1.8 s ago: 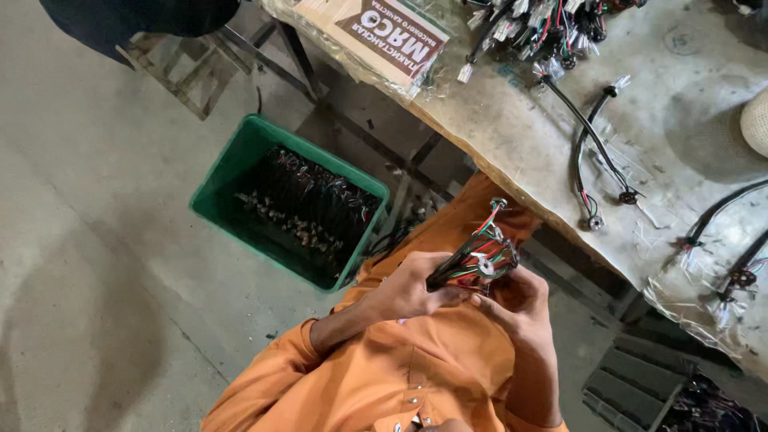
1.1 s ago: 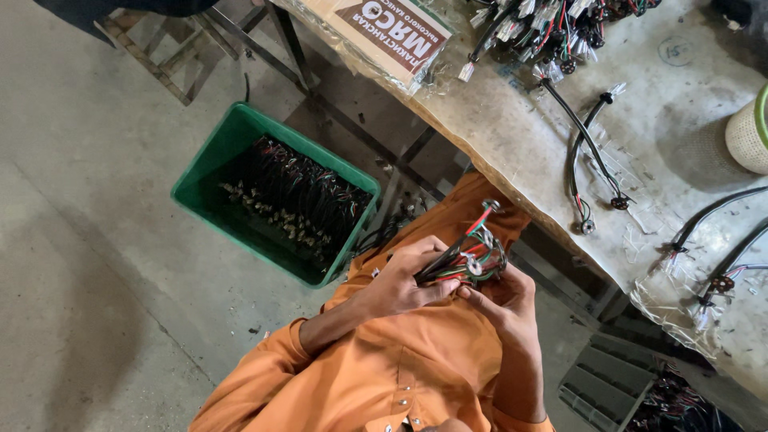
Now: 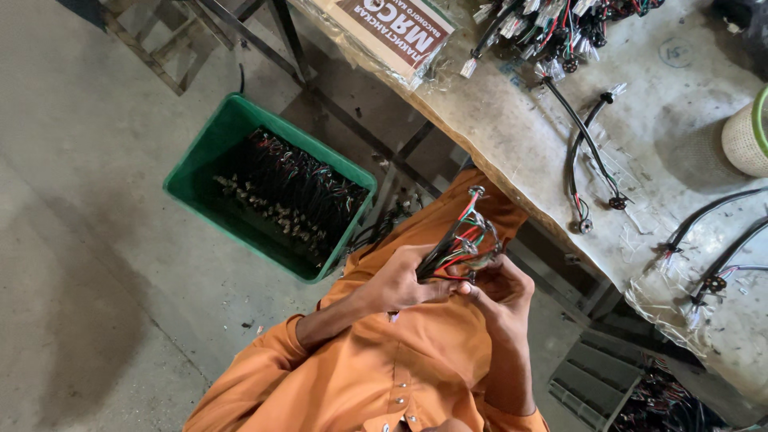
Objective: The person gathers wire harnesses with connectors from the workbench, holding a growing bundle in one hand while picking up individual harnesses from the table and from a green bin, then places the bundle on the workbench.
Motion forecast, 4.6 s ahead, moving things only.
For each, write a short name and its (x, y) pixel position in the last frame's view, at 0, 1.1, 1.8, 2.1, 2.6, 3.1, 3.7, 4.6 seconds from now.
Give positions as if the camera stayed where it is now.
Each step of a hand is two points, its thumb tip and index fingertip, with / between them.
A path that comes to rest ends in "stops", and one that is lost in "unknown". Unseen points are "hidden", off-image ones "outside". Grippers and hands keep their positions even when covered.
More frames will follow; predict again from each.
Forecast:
bundle of wire harnesses: (442, 257) (444, 256) (409, 232) (422, 241) (432, 250) (454, 255) (457, 264) (441, 276)
left hand: (457, 289)/(455, 272) (451, 278)/(457, 261) (426, 246)/(432, 239) (438, 255)/(437, 245) (440, 262)/(437, 262) (450, 280)/(450, 265) (467, 285)/(463, 270) (442, 285)/(440, 274)
right hand: (461, 285)/(469, 268) (460, 277)/(464, 267) (531, 247)/(546, 237) (475, 267)/(481, 262) (481, 259)/(504, 260) (478, 261)/(485, 241) (505, 240)/(522, 235) (484, 278)/(473, 245)

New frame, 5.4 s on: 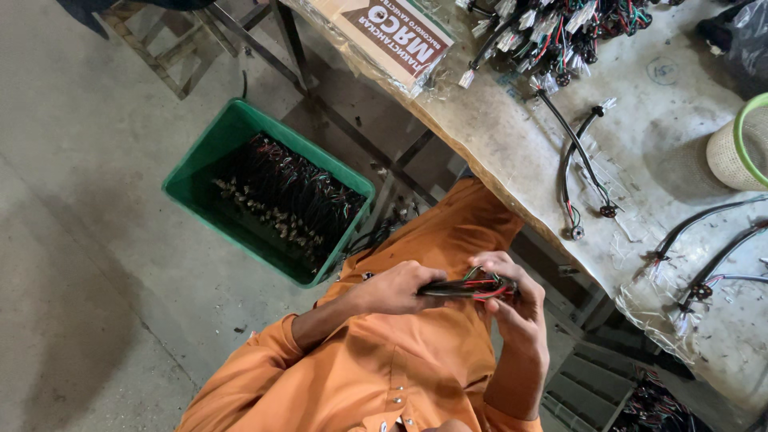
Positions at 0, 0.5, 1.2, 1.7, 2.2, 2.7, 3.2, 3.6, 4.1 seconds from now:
bundle of wire harnesses: (442, 289) (441, 290) (418, 238) (395, 242) (393, 239) (409, 250) (407, 250) (389, 232) (373, 229)
curved black wire harness: (565, 166) (565, 166) (567, 160) (575, 220) (552, 252) (441, 288) (430, 273) hidden hidden
black wire harness: (575, 142) (575, 142) (575, 142) (575, 142) (575, 142) (575, 142) (575, 142) (575, 142) (536, 226)
left hand: (449, 307)/(440, 294) (448, 312)/(442, 297) (433, 257)/(433, 260) (411, 258)/(405, 275) (415, 256)/(410, 263) (422, 271)/(415, 284) (436, 290)/(432, 279) (405, 248)/(401, 258) (394, 246)/(404, 229)
right hand: (493, 300)/(483, 268) (489, 258)/(487, 256) (541, 233)/(561, 208) (599, 270)/(602, 272) (599, 304)/(596, 301) (470, 315)/(480, 308) (479, 295)/(488, 285) (589, 256)/(602, 242) (538, 286)/(533, 271)

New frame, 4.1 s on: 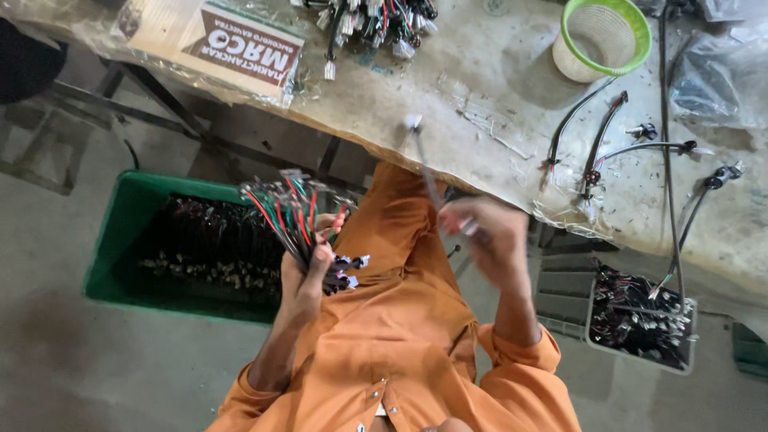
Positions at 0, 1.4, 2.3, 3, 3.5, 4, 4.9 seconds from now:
bundle of wire harnesses: (300, 242) (295, 235) (270, 247) (292, 228) (312, 226) (387, 263) (285, 249)
black wire harness: (430, 180) (323, 240) (305, 220) hidden hidden hidden hidden
left hand: (326, 249)/(330, 230) (317, 239)/(320, 243) (302, 239)/(304, 245) (311, 229)/(319, 238) (333, 234)/(335, 250) (405, 290)/(405, 263) (307, 241)/(308, 263)
right hand: (462, 230)/(451, 219) (368, 234)/(372, 234) (350, 202)/(347, 184) (421, 70)/(428, 59) (478, 99)/(482, 98) (436, 304)/(438, 283) outside

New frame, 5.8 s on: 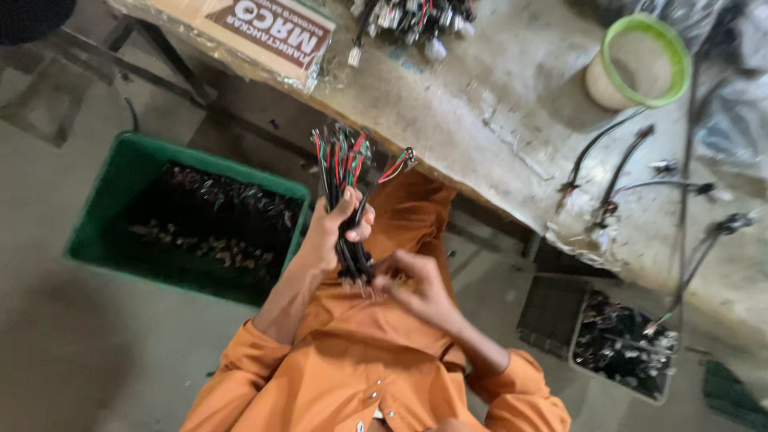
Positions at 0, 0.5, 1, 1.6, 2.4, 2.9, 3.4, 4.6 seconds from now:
bundle of wire harnesses: (343, 210) (295, 214) (296, 223) (288, 230) (342, 248) (306, 240) (301, 239) (359, 257)
black wire harness: (366, 198) (333, 224) (330, 239) (335, 250) hidden hidden hidden hidden
left hand: (347, 192)/(354, 206) (314, 225)/(318, 231) (318, 230)/(314, 238) (315, 241)/(317, 240) (358, 273)/(355, 273) (333, 242)/(330, 257) (324, 232)/(324, 250) (381, 270)/(380, 268)
right hand: (379, 281)/(381, 274) (375, 222)/(370, 193) (386, 236)/(390, 229) (399, 251)/(410, 228) (373, 240)/(382, 223) (427, 116)/(423, 107) unknown

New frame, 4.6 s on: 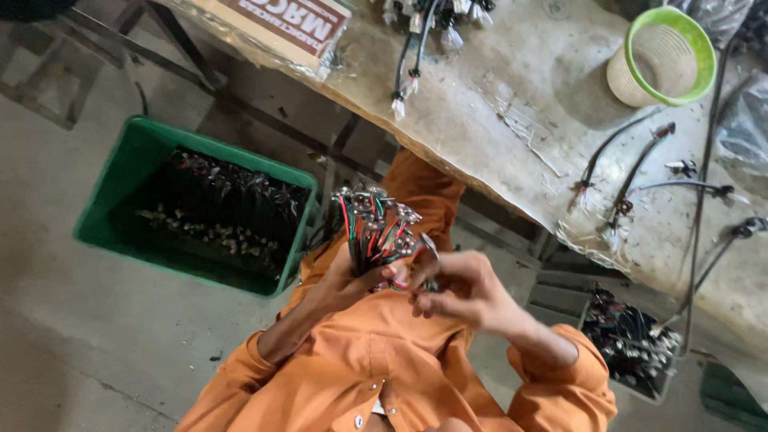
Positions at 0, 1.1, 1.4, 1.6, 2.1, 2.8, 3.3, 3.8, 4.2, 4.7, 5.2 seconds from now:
bundle of wire harnesses: (367, 250) (317, 231) (330, 227) (354, 235) (359, 229) (340, 229) (307, 226) (360, 230) (375, 251) (361, 244) (348, 237)
black wire harness: (414, 284) (370, 246) (378, 247) hidden hidden hidden hidden hidden hidden hidden hidden
black wire harness: (424, 36) (424, 36) (424, 36) (424, 36) (424, 36) (424, 36) (424, 36) (394, 262) (415, 265) (433, 227) (446, 217)
left hand: (389, 263)/(387, 261) (355, 239)/(352, 231) (365, 240)/(362, 232) (380, 265)/(375, 251) (382, 254)/(382, 245) (369, 248)/(358, 252) (333, 226)/(329, 236) (370, 227)/(382, 224) (379, 271)/(397, 256) (382, 265)/(384, 263) (373, 251)/(376, 258)
right hand: (422, 296)/(417, 286) (405, 259)/(406, 245) (402, 254)/(403, 243) (405, 257)/(390, 256) (412, 240)/(419, 238) (408, 242)/(416, 245) (431, 68)/(443, 62) (417, 278)/(418, 272) (417, 254)/(423, 222) (426, 249)/(435, 212) (420, 280)/(422, 264)

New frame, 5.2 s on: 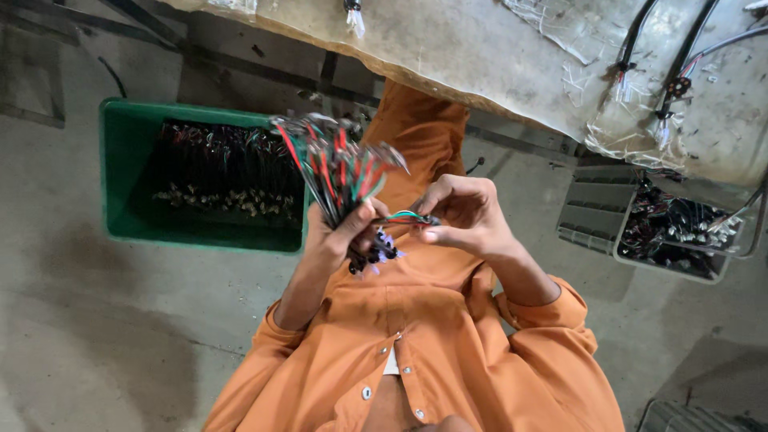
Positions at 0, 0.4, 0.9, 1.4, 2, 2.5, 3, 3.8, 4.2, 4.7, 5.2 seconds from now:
bundle of wire harnesses: (338, 198) (342, 202) (362, 204) (302, 200) (300, 190) (250, 190) (270, 188) (306, 185) (291, 188) (299, 193) (343, 193)
black wire harness: (386, 220) (441, 226) (415, 240) (261, 203) (261, 197) (253, 146) (287, 167) hidden hidden hidden hidden
black wire harness: hidden hidden hidden hidden hidden hidden hidden hidden hidden outside (443, 155)
left hand: (368, 208)/(375, 213) (389, 227)/(372, 222) (392, 223)/(384, 225) (346, 202)/(339, 207) (336, 188)/(333, 191) (275, 176)/(280, 192) (300, 177)/(302, 184) (335, 172)/(336, 181) (319, 175)/(321, 182) (322, 179)/(326, 191) (373, 194)/(387, 186)
right hand: (422, 235)/(423, 216) (432, 238)/(432, 227) (449, 206)/(474, 191) (404, 179)/(404, 167) (403, 172)/(395, 156) unknown

